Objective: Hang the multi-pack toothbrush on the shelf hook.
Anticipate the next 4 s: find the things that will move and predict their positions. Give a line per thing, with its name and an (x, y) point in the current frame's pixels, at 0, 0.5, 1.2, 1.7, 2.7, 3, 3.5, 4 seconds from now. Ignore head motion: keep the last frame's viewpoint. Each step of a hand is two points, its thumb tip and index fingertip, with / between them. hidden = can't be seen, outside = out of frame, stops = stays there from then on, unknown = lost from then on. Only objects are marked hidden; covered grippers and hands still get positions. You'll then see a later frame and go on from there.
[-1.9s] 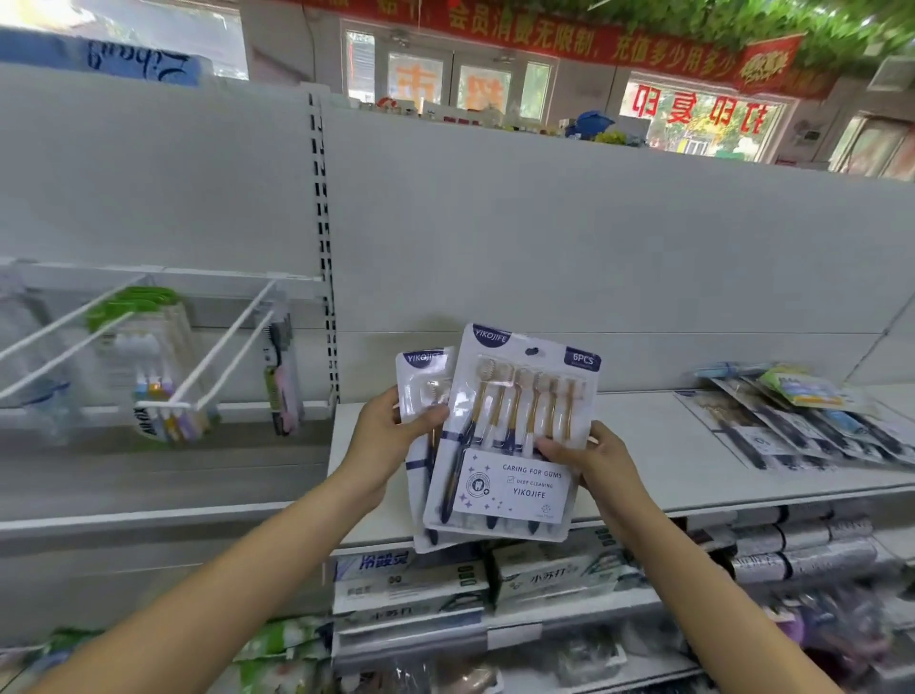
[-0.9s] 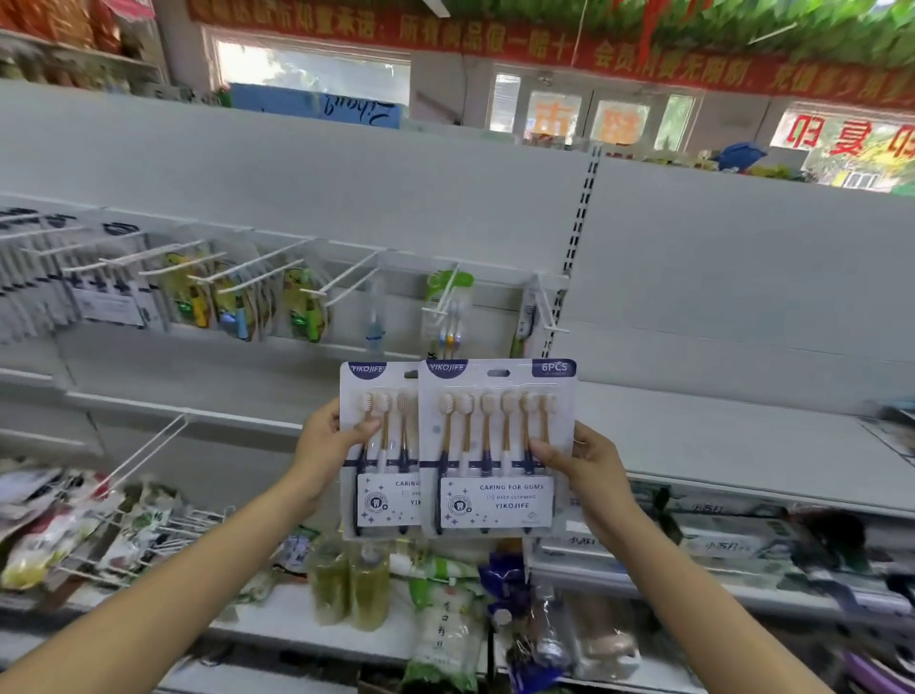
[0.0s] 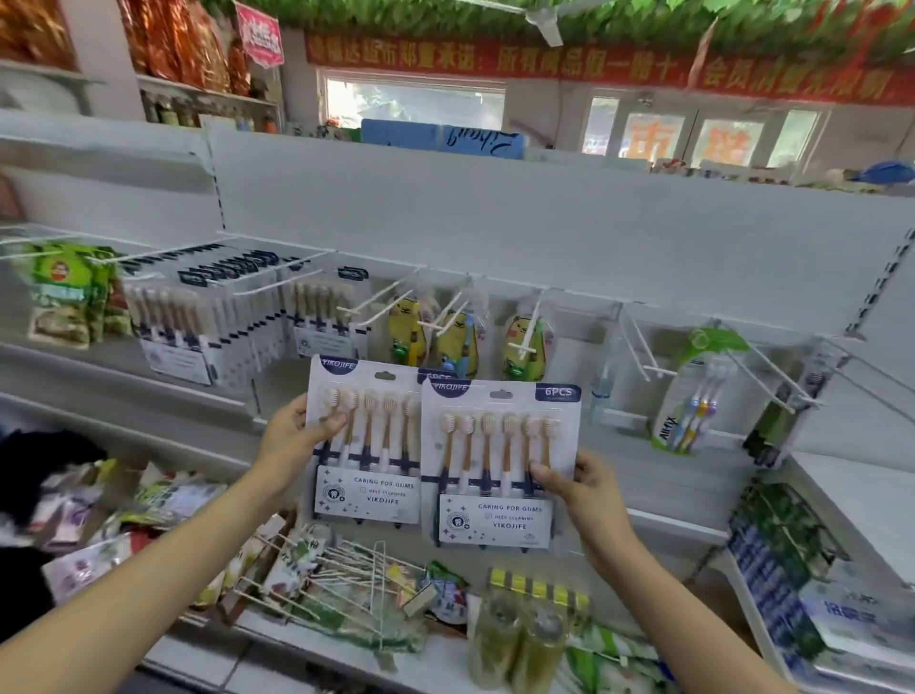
white and navy six-pack of toothbrushes: (376, 444) (244, 378) (183, 335) (252, 320) (206, 272) stops
white and navy six-pack of toothbrushes: (497, 462) (377, 432) (312, 413) (333, 421) (306, 403) (261, 381) (211, 367) (247, 348)
left hand: (345, 424)/(342, 402) (244, 363)/(246, 347) (197, 329)/(197, 305) (262, 315)/(262, 306) (244, 358)/(266, 358) (231, 419)/(232, 383) (176, 401)/(182, 371) (215, 373)/(217, 358)
right hand: (535, 469)/(535, 454) (412, 439)/(414, 421) (342, 420)/(349, 405) (362, 427)/(372, 416) (338, 410)/(345, 399) (296, 387)/(307, 379) (256, 369)/(264, 361) (275, 344)/(287, 341)

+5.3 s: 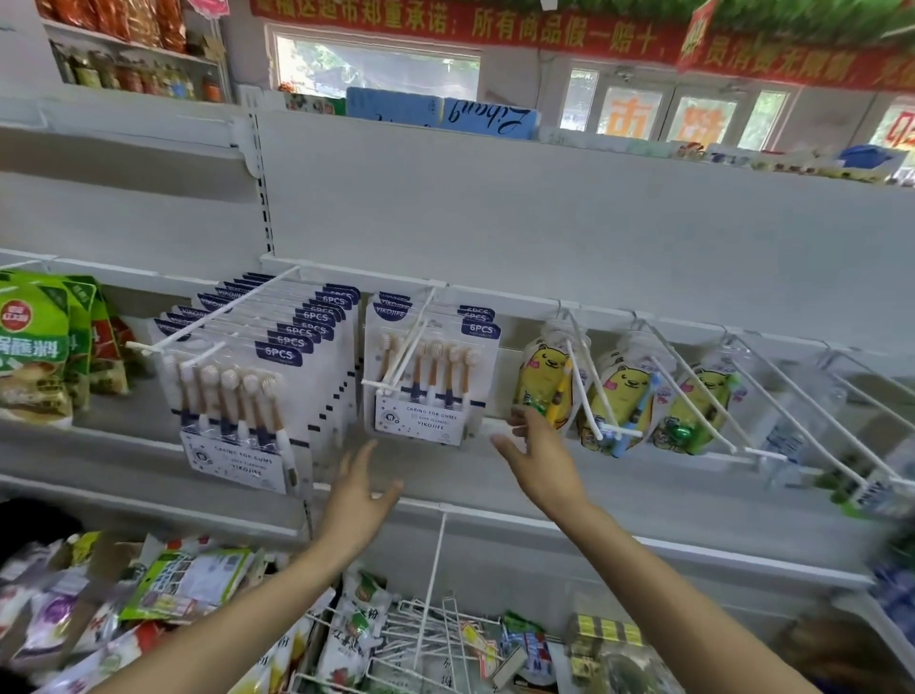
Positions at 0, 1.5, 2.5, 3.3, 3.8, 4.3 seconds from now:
left hand: (402, 480)/(375, 438) outside outside outside outside outside
right hand: (493, 433)/(510, 412) outside outside outside outside outside

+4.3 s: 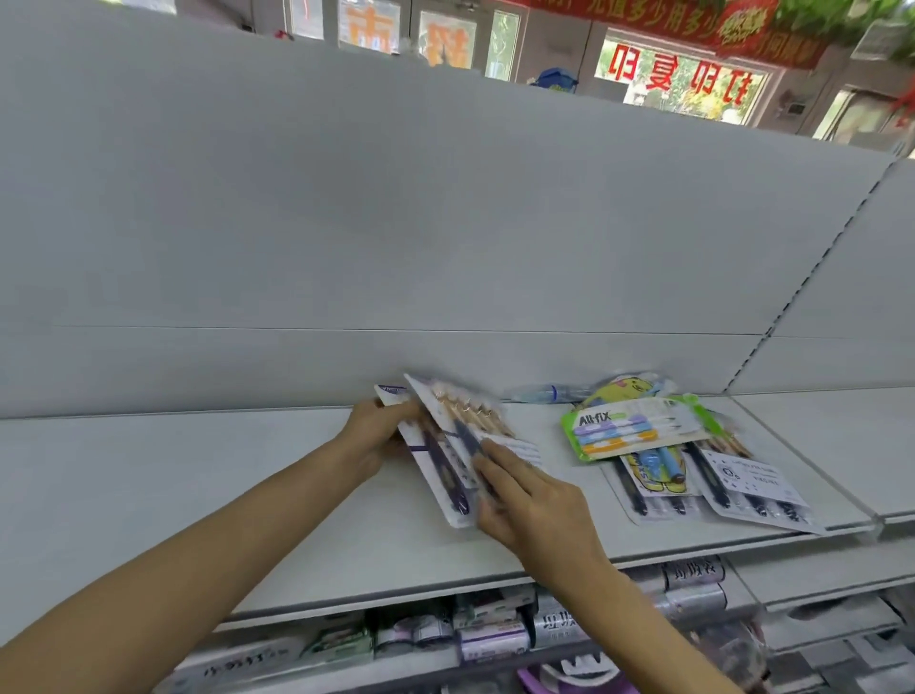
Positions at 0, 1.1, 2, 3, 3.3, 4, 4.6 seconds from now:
white and navy six-pack of toothbrushes: (436, 462) (107, 511) hidden hidden hidden hidden hidden
white and navy six-pack of toothbrushes: (479, 436) (287, 463) hidden hidden hidden hidden hidden
left hand: (429, 411)/(423, 403) (146, 472)/(122, 427) unknown
right hand: (478, 490)/(477, 461) (310, 461)/(334, 425) unknown

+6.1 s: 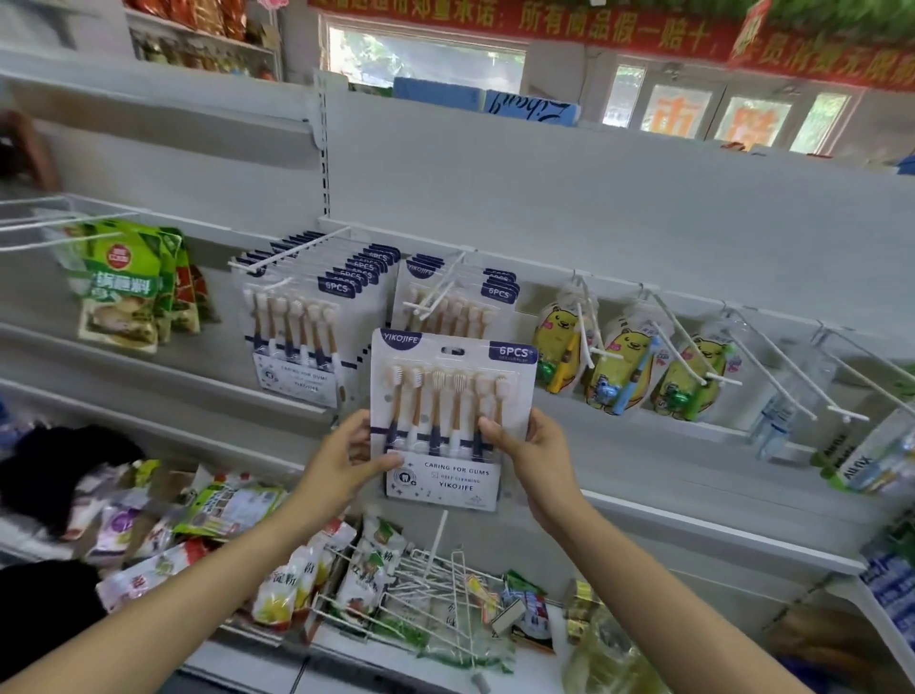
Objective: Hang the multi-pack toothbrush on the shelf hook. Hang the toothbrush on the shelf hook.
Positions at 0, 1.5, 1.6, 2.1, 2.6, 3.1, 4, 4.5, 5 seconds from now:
white and navy six-pack of toothbrushes: (449, 421) (443, 358) (444, 357) (433, 350) (433, 350) (433, 350) hidden hidden hidden
left hand: (407, 457)/(396, 421) (417, 374)/(389, 363) (417, 375)/(389, 365) (450, 434)/(449, 389) (604, 504)/(618, 458) outside outside outside outside
right hand: (485, 421)/(484, 405) (480, 334)/(480, 329) (480, 335)/(480, 331) (530, 423)/(536, 395) (700, 536)/(698, 484) outside outside outside outside

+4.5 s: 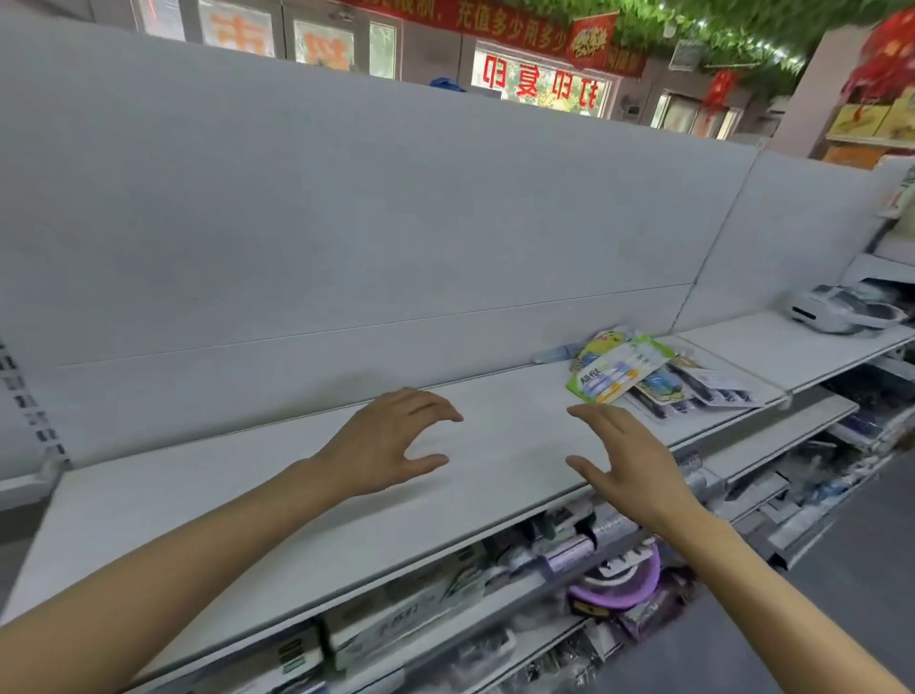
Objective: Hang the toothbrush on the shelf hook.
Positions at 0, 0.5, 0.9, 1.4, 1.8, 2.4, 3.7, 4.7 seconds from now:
green All-fix toothbrush pack: (619, 369) (622, 370) (610, 377) (555, 381) (533, 398) (430, 410) outside outside
yellow bear pack with blue child's toothbrush: (661, 385) (661, 385) (655, 382) (644, 384) (635, 388) (606, 385) outside outside
yellow cartoon child's toothbrush pack: (602, 345) (602, 345) (602, 345) (594, 365) (589, 359) hidden (486, 464) (486, 464)
left hand: (449, 453)/(459, 418) (616, 385)/(607, 355) (620, 391)/(593, 352) (581, 392)/(549, 367) (541, 401)/(523, 394) (423, 451)/(408, 420) outside unknown
right hand: (568, 458)/(570, 411) (681, 383)/(683, 364) (650, 382)/(664, 372) (635, 390)/(643, 365) (626, 377)/(648, 352) (615, 376)/(639, 368) outside outside

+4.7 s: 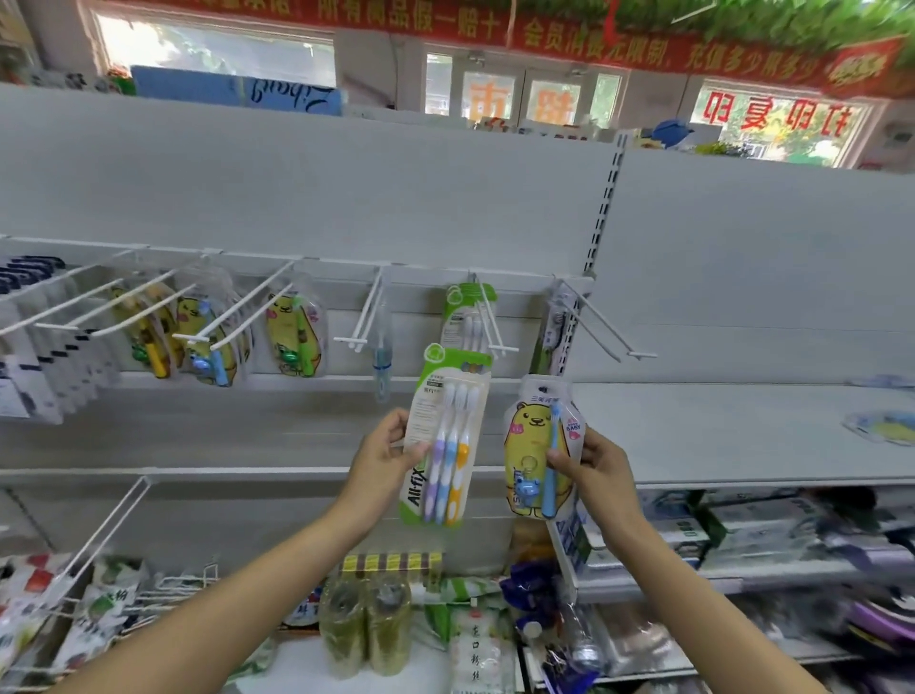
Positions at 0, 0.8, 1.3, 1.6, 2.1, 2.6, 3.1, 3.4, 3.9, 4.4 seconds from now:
green All-fix toothbrush pack: (445, 436) (456, 411) (482, 413) (471, 389) (471, 365) (467, 357) stops
yellow bear pack with blue child's toothbrush: (542, 451) (583, 459) (578, 463) (579, 462) (567, 457) (457, 445) (227, 453) (109, 436) (98, 408) (149, 380)
left hand: (427, 445)/(428, 433) (443, 424)/(444, 403) (464, 421)/(468, 398) (460, 393)/(460, 377) (461, 366)/(461, 357) (418, 455)/(424, 432) (217, 502)/(223, 480) (90, 489)/(109, 466) (70, 456)/(82, 437) (122, 421)/(137, 413)
right hand: (548, 452)/(549, 435) (589, 460)/(588, 442) (584, 465)/(583, 447) (586, 466)/(584, 448) (576, 461)/(572, 442) (466, 449)/(464, 429) (239, 443)/(233, 435) (118, 428)/(109, 417) (114, 402)/(108, 387) (161, 369)/(157, 360)

